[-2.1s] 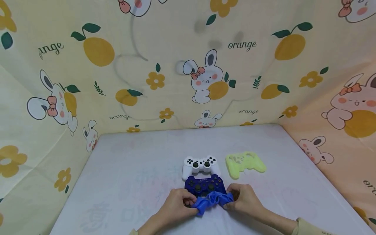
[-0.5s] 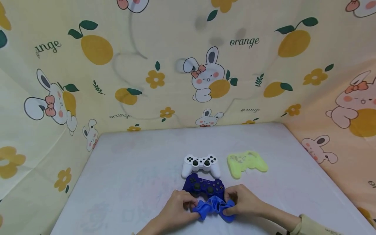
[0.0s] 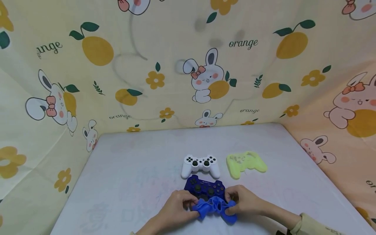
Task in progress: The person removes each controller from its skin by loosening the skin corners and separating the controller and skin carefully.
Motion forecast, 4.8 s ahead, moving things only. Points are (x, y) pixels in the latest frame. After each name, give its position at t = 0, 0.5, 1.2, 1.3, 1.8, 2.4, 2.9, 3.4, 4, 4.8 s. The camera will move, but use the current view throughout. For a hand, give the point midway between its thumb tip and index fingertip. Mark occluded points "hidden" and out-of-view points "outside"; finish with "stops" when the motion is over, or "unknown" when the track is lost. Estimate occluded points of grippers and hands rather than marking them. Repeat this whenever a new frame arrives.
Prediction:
blue silicone controller skin: (214, 207) (217, 204) (219, 205) (219, 201) (214, 192) (212, 188) (208, 186) (207, 189) (206, 181) (204, 175)
left hand: (203, 209) (207, 210) (209, 212) (209, 208) (205, 195) (202, 184) (197, 180) (194, 179) (191, 178) (190, 176)
right hand: (231, 207) (232, 202) (230, 208) (230, 204) (228, 195) (227, 186) (228, 185) (230, 189) (223, 176) (228, 167)

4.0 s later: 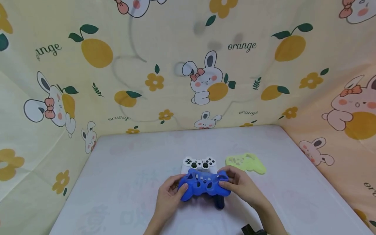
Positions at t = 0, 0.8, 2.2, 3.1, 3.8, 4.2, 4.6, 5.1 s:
blue silicone controller skin: (204, 183) (203, 175) (205, 175) (243, 179) (257, 184) (256, 188) stops
left hand: (190, 180) (189, 177) (191, 174) (229, 177) (242, 184) (242, 186) stops
right hand: (222, 178) (227, 169) (228, 171) (260, 176) (274, 181) (275, 187) stops

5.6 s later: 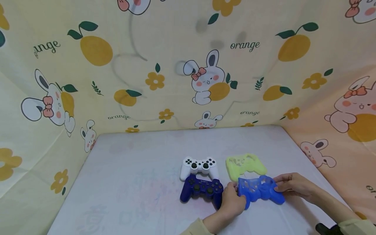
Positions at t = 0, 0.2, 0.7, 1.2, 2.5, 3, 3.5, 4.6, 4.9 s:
dark blue game controller: (202, 187) (202, 187) (202, 187) (202, 187) (202, 187) (202, 190) (202, 191) (206, 193) (207, 193)
left hand: (244, 190) (244, 189) (238, 177) (210, 173) (186, 181) (190, 183) (191, 185) (192, 192) (193, 192)
right hand: (277, 186) (277, 182) (271, 169) (253, 176) (229, 188) (223, 193) (223, 192) (224, 190) (224, 189)

